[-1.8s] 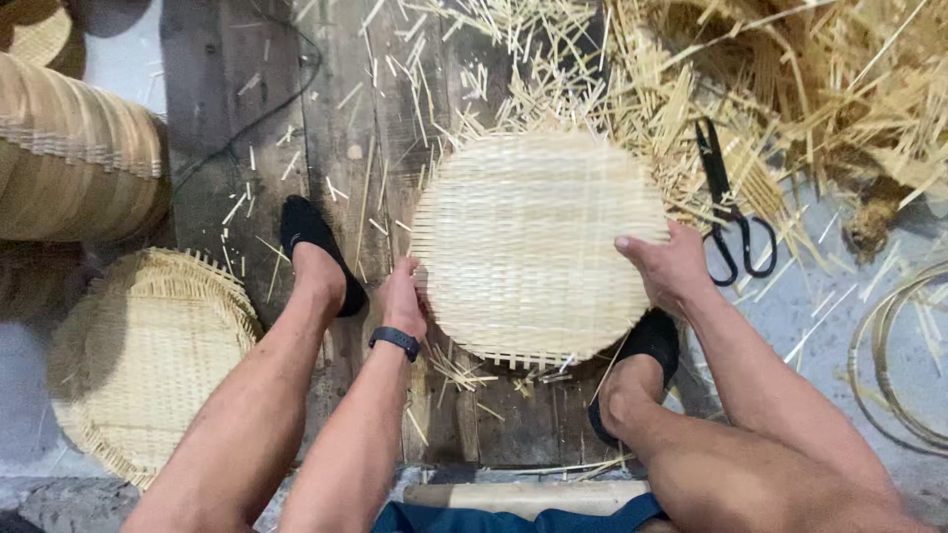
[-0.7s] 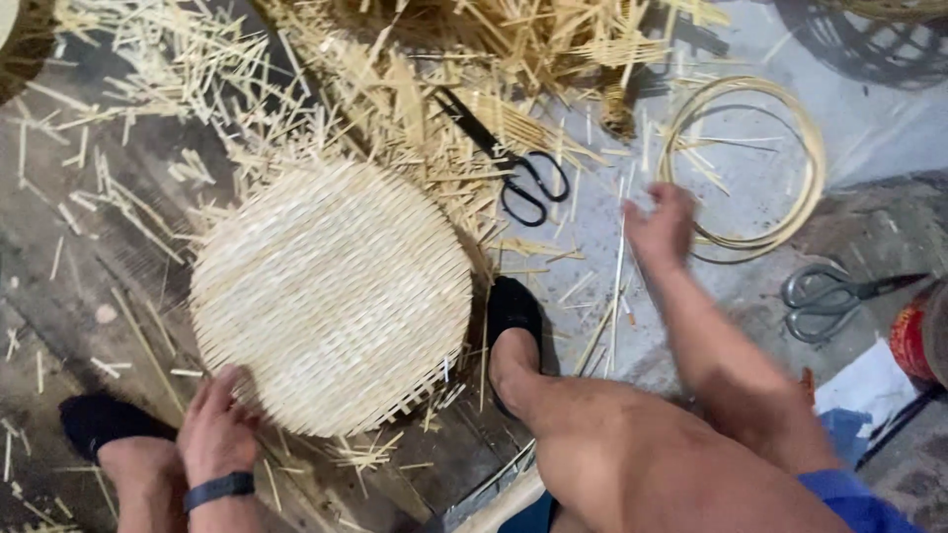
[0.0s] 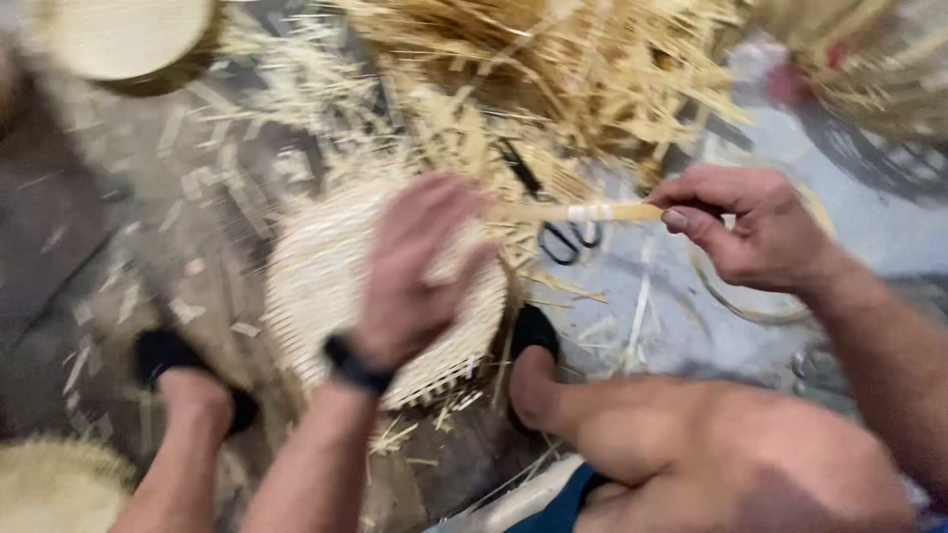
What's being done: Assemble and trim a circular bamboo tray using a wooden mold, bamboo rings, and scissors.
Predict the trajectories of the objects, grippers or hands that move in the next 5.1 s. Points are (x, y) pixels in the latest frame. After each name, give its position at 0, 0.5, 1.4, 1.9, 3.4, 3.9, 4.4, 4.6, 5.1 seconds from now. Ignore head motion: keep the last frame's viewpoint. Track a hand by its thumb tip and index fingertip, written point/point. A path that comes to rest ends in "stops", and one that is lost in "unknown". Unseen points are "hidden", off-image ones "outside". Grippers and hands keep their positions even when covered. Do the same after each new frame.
thin bamboo ring: (578, 213) outside (232, 283) (321, 400) (281, 305) (339, 312) (354, 313) (357, 310) (360, 306)
left hand: (492, 247)/(483, 192) (322, 274)/(395, 340) (147, 316)/(183, 307) (241, 276)/(242, 314) (215, 342)/(237, 328) (296, 352)/(289, 355) (304, 354)/(296, 354) (306, 352)/(299, 354) (312, 358)/(302, 359)
right hand: (671, 216)/(657, 203) (391, 321)/(406, 284) (508, 128)/(470, 152) (477, 210)/(455, 207) (462, 221)/(439, 224) (447, 250)/(443, 226) (449, 251)/(451, 240) (452, 250)/(456, 241) (462, 257)/(465, 250)

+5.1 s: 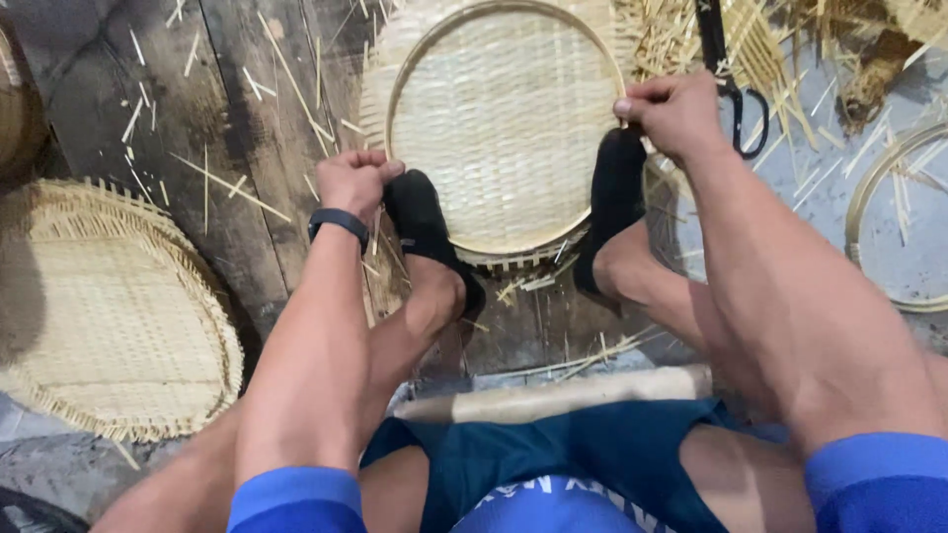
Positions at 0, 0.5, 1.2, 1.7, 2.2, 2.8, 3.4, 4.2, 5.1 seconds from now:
round woven bamboo mat: (501, 121) (512, 84) (508, 57) (516, 84) (502, 89) (513, 116) (596, 104) (517, 125) (540, 110)
thin bamboo ring: (507, 127) (526, 109) (516, 127) (517, 135) (501, 136) (503, 129) (530, 145) (490, 165) (504, 156)
round dark wooden mold with two handles: hidden hidden hidden hidden hidden hidden (530, 145) (490, 165) (503, 153)
large black scissors: (726, 81) (726, 81) (726, 81) (726, 81) (726, 81) (726, 81) (726, 81) (666, 139) (589, 146)
left hand: (399, 169)/(387, 166) outside outside/(469, 31) (463, 13)/(456, 45) (408, 41)/(409, 83) (395, 104)/(396, 117) (346, 102)/(382, 131) (531, 141)/(436, 114) (547, 148)/(445, 91)
right hand: (619, 112)/(625, 104) (477, 242)/(467, 177) outside/(517, 17) (569, 11)/(581, 61) (586, 1)/(592, 34) (655, 140)/(655, 136) (697, 98)/(663, 113) (662, 188)/(676, 182) (618, 193)/(655, 179)

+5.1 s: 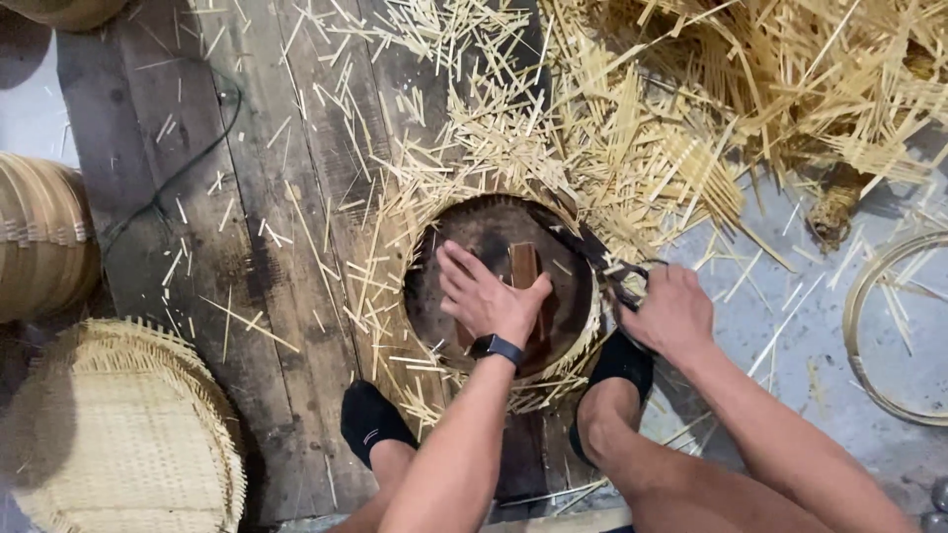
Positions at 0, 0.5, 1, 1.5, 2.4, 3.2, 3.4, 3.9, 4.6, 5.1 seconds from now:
round woven bamboo mat: (501, 289) (502, 289) (496, 296) (495, 300) (485, 303) stops
thin bamboo ring: (501, 289) (502, 289) (495, 296) (495, 300) (485, 303) (487, 304) (487, 303) (485, 304) stops
round dark wooden mold with two handles: (499, 286) (500, 286) (495, 294) (495, 298) (486, 305) (487, 304) (487, 303) (485, 304) (487, 305) (480, 307)
large black scissors: (595, 255) (584, 221) (599, 229) (598, 225) (574, 233) (570, 235) (570, 237) (600, 261) (568, 231) (541, 228)
left hand: (542, 276)/(443, 239) (538, 287)/(446, 240) (532, 317)/(473, 230) (535, 321)/(497, 238) (542, 308)/(526, 281) (530, 275)/(435, 270) (529, 276)/(434, 270) (534, 274)/(433, 273) (541, 314)/(468, 252) (517, 322)/(476, 254)
right hand: (625, 304)/(664, 288) (617, 253)/(644, 243) (637, 250)/(658, 252) (631, 238)/(652, 240) (615, 248)/(628, 238) (604, 263)/(630, 229) (599, 272)/(624, 233) (621, 289)/(642, 283) (594, 256)/(627, 241) (591, 242)/(612, 236)

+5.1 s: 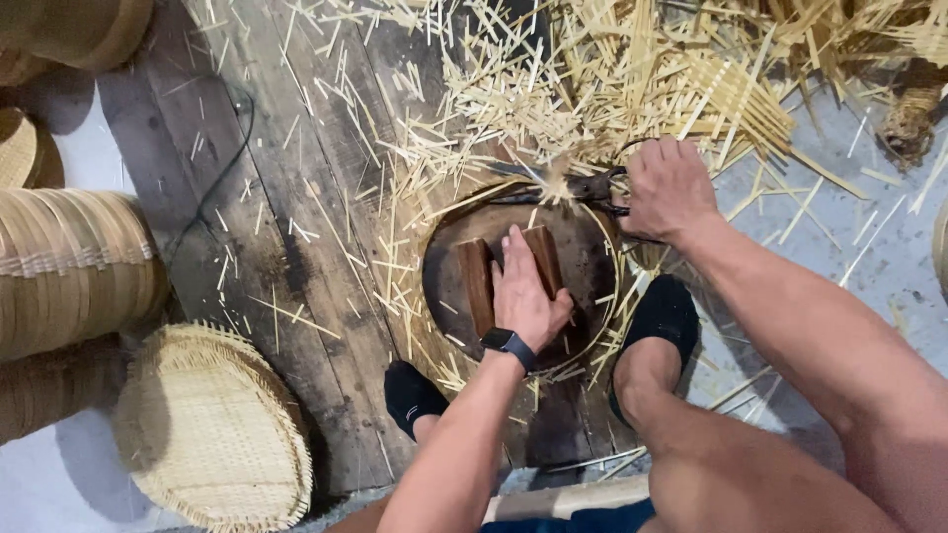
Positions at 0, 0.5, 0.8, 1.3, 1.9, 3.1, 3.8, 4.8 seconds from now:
thin bamboo ring: (518, 278) (516, 276) (513, 268) (520, 265) (520, 272) (520, 274) (538, 274) (535, 275)
round dark wooden mold with two handles: (518, 281) (516, 277) (512, 268) (519, 265) (520, 272) (520, 274) (538, 274) (535, 275)
large black scissors: (581, 190) (584, 182) (611, 177) (614, 176) (580, 175) (782, 268) (776, 169) (784, 180)
left hand: (559, 293)/(509, 227) (542, 308)/(535, 232) (538, 312)/(546, 247) (529, 319)/(563, 272) (514, 330)/(556, 307) (575, 271)/(497, 230) (577, 105)/(544, 113) (442, 252)/(436, 251)
right hand: (640, 199)/(664, 189) (642, 193)/(654, 182) (652, 198)/(688, 181) (654, 193)/(690, 178) (628, 207)/(663, 186) (773, 287)/(817, 286) (752, 229)/(793, 207) (624, 285)/(638, 294)

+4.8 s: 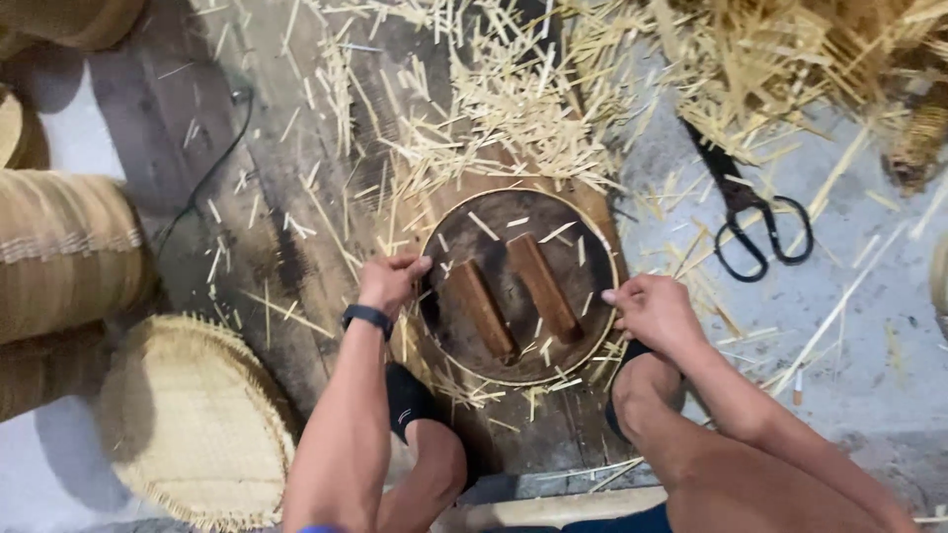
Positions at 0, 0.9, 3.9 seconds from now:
thin bamboo ring: (518, 286) (534, 257) (300, 346)
round dark wooden mold with two handles: (518, 286) (534, 257) (303, 347)
straw hand broom: (915, 148) (915, 148) (903, 82)
left hand: (426, 258)/(419, 258) (469, 326)/(474, 327) (267, 327)/(261, 317)
right hand: (603, 300)/(615, 309) (634, 269)/(641, 266) outside

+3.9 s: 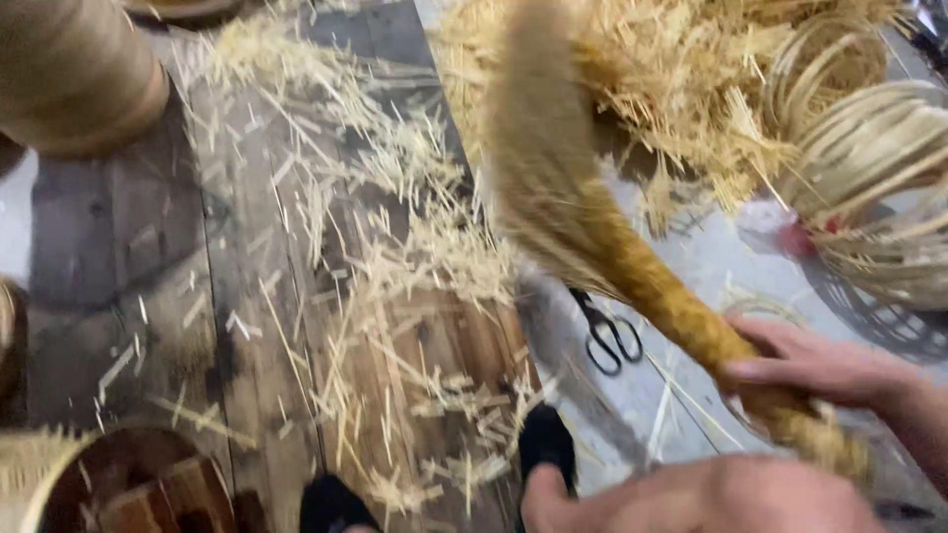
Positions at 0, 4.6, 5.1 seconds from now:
thin bamboo ring: (130, 496) outside (222, 500)
round dark wooden mold with two handles: (136, 496) outside (225, 498)
straw hand broom: (607, 237) (567, 276) (678, 223)
left hand: (71, 481)/(53, 474) outside unknown
right hand: (744, 320)/(706, 301) (713, 378)/(697, 319) (744, 346)/(764, 291)

